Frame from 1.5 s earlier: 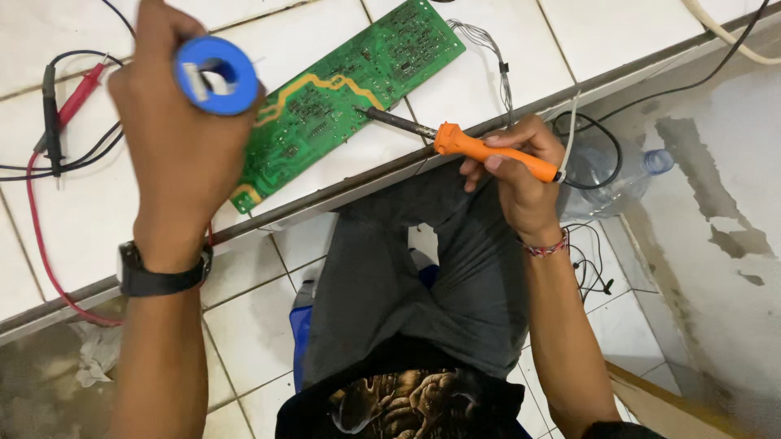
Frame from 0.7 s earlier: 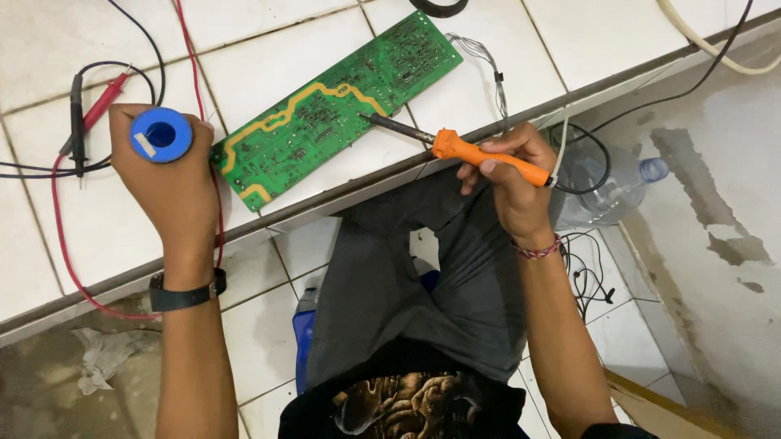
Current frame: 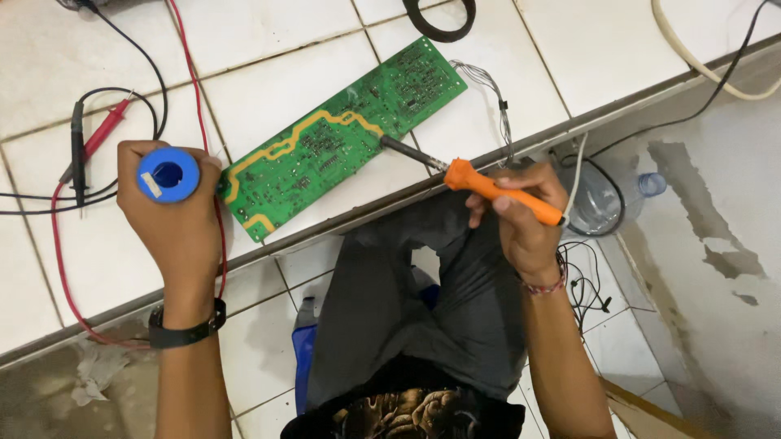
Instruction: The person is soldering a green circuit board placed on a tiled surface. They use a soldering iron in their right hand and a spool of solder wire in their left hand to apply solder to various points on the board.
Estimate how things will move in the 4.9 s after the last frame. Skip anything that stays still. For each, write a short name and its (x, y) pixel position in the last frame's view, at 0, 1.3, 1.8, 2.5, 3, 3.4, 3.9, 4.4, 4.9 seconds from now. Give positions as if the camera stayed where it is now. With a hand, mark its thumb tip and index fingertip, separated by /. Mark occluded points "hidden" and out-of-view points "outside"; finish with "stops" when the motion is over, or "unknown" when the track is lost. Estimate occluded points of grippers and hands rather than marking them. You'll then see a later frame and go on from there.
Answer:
orange-handled soldering iron: (465, 176) (442, 219) (420, 243) (414, 247) (416, 247) (415, 248) (427, 238) (405, 194) (415, 188)
blue spool of solder wire: (168, 176) (174, 182) (186, 182) (186, 183) (185, 184) (185, 184) (185, 185) (185, 183) (147, 200)
left hand: (208, 163)/(174, 163) (218, 161)/(181, 162) (230, 163)/(199, 163) (230, 162)/(200, 164) (230, 163)/(200, 163) (231, 164)/(200, 164) (230, 163)/(197, 163) (230, 164)/(198, 163) (190, 164)/(160, 176)
right hand: (498, 199)/(507, 189) (469, 245)/(476, 235) (434, 282)/(438, 271) (434, 285)/(426, 272) (433, 285)/(430, 274) (431, 286)/(433, 274) (447, 283)/(451, 267) (428, 231)/(432, 216) (441, 222)/(445, 210)

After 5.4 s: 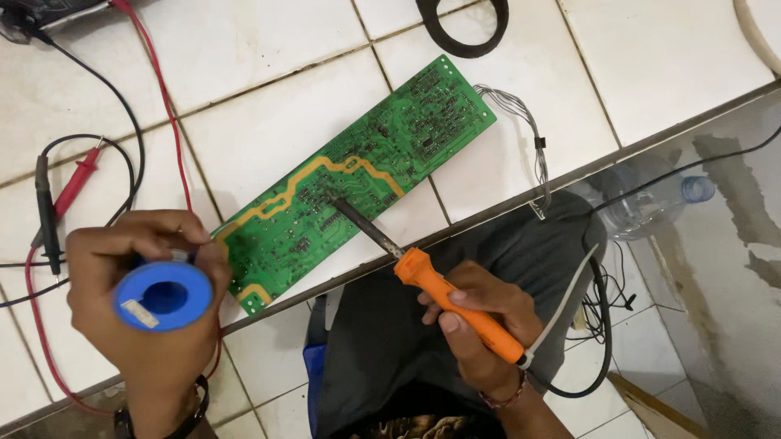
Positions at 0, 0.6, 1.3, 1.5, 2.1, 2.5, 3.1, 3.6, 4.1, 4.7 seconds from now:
orange-handled soldering iron: (419, 270) (399, 270) (395, 271) (395, 270) (386, 280) (411, 279) (395, 279) (400, 275) (405, 274) (398, 279)
blue spool of solder wire: (164, 294) (268, 231) (280, 222) (280, 220) (104, 273) (106, 278) (106, 277) (107, 276) (109, 275) (115, 272)
left hand: (212, 243)/(150, 251) (270, 214)/(255, 200) (271, 223)/(262, 196) (265, 219)/(261, 195) (163, 230)/(81, 256) (167, 239)/(86, 261) (166, 238)/(90, 259) (169, 237)/(93, 259) (169, 236)/(95, 255) (177, 236)/(104, 252)
right hand: (452, 313)/(455, 300) (424, 314)/(429, 303) (419, 314)/(429, 300) (421, 314)/(427, 299) (403, 329)/(410, 318) (441, 333)/(447, 318) (418, 322)/(425, 316) (427, 318)/(433, 306) (431, 315)/(438, 309) (421, 327)/(425, 321)

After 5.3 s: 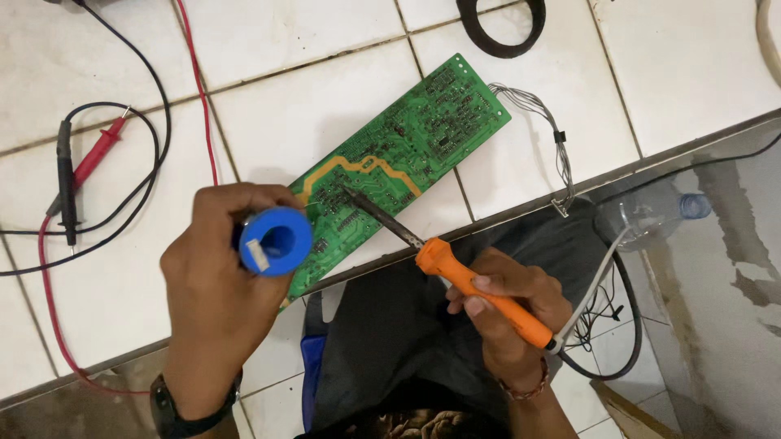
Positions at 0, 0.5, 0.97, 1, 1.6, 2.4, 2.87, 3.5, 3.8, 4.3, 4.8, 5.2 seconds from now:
orange-handled soldering iron: (439, 260) (442, 257) (440, 258) (440, 258) (410, 276) (436, 273) (432, 266) (422, 270) (414, 275) (415, 274) (414, 272) (426, 266)
blue spool of solder wire: (276, 240) (309, 207) (316, 203) (311, 204) (160, 246) (163, 247) (166, 247) stops
left hand: (292, 227)/(268, 203) (301, 216)/(294, 178) (303, 215)/(298, 176) (303, 214)/(297, 176) (218, 211)/(143, 228) (219, 221)/(150, 225) (223, 223)/(157, 225) (225, 222)/(159, 226) stops
right hand: (472, 293)/(482, 287) (474, 293)/(479, 283) (474, 295)/(479, 285) (474, 295)/(479, 285) (426, 331)/(434, 314) (461, 322)/(470, 309) (455, 314)/(468, 305) (445, 317)/(448, 310) (429, 324)/(436, 320) (428, 321)/(436, 321) (424, 329)/(435, 316) (443, 319)/(451, 304)

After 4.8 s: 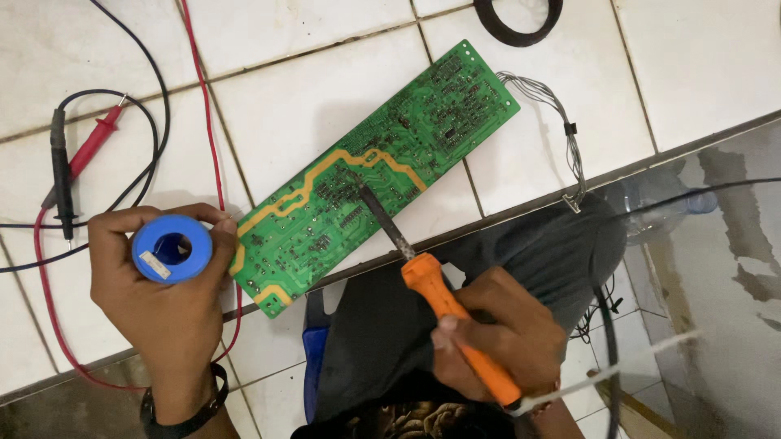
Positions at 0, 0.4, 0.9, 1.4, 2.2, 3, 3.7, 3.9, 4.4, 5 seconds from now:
orange-handled soldering iron: (423, 276) (436, 269) (443, 264) (455, 260) (439, 269) (434, 270) (455, 255) (451, 252) (448, 254) (475, 225)
right hand: (434, 334)/(446, 322) (453, 324)/(462, 310) (472, 313)/(478, 300) (485, 304)/(493, 290) (457, 318)/(464, 313) (457, 325)/(448, 322) (478, 303)/(490, 299) (476, 301)/(487, 295) (472, 303)/(482, 301) (512, 264)/(526, 250)

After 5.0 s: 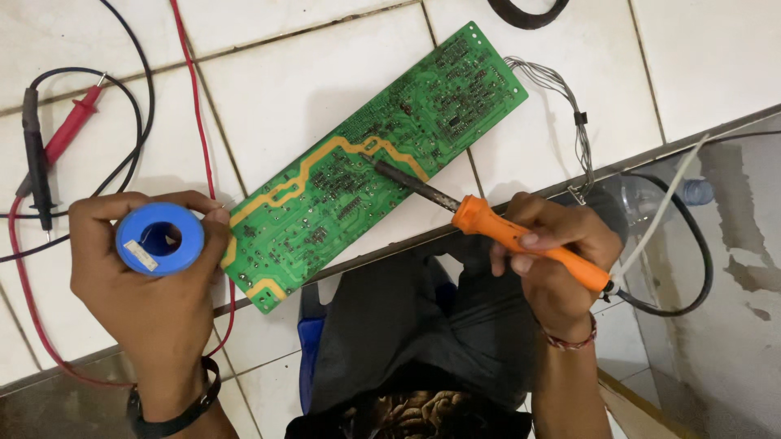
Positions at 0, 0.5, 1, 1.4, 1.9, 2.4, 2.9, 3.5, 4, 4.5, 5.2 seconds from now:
orange-handled soldering iron: (478, 218) (476, 219) (468, 229) (469, 230) (484, 233) (477, 236) (494, 211) (498, 201) stops
blue spool of solder wire: (160, 239) (158, 241) (158, 240) (158, 241) (159, 240) (161, 238) (162, 237) (163, 236) (167, 245) (331, 181) (348, 169)
left hand: (224, 212)/(149, 218) (225, 212)/(147, 218) (224, 209)/(148, 218) (222, 212)/(144, 218) (223, 211)/(147, 219) (226, 210)/(154, 216) (226, 208)/(150, 216) (226, 209)/(154, 214) (224, 204)/(145, 218) (329, 187)/(313, 145) (344, 173)/(334, 134)
right hand: (517, 260)/(532, 245) (507, 265)/(524, 253) (502, 275)/(515, 265) (504, 276)/(514, 264) (518, 282)/(530, 271) (505, 285)/(523, 278) (533, 247)/(551, 237) (543, 229)/(561, 220) (539, 228)/(558, 221) stops

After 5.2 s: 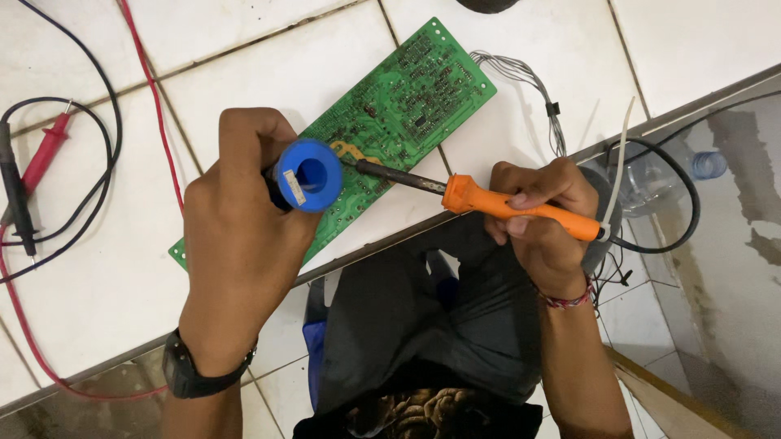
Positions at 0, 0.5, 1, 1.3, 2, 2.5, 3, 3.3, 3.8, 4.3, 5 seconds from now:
orange-handled soldering iron: (465, 195) (464, 194) (465, 198) (469, 213) (440, 225) (458, 225) (476, 239) (459, 237) (457, 229) (463, 224) (448, 238)
blue spool of solder wire: (306, 176) (292, 184) (160, 292) (241, 326) (307, 329) (304, 331) (255, 243) (289, 194) (306, 195) (317, 189) (75, 258)
green circuit board: (342, 166) (342, 166) (342, 166) (342, 166) (342, 166) (342, 166) (321, 173) stops
left hand: (305, 179)/(284, 142) (291, 192)/(267, 147) (236, 297)/(157, 262) (302, 329)/(246, 297) (347, 361)/(308, 299) (363, 338)/(329, 300) (278, 229)/(265, 211) (286, 197)/(287, 168) (285, 219)/(298, 172) (287, 214)/(304, 166) (140, 219)/(65, 234)
right hand: (508, 216)/(528, 206) (510, 216)/(525, 206) (508, 223)/(525, 211) (598, 308)/(509, 267) (379, 319)/(443, 315) (402, 318)/(472, 308) (520, 289)/(496, 271) (504, 277)/(478, 267) (498, 266)/(476, 260) (506, 258)/(486, 253) (484, 278)/(462, 273)

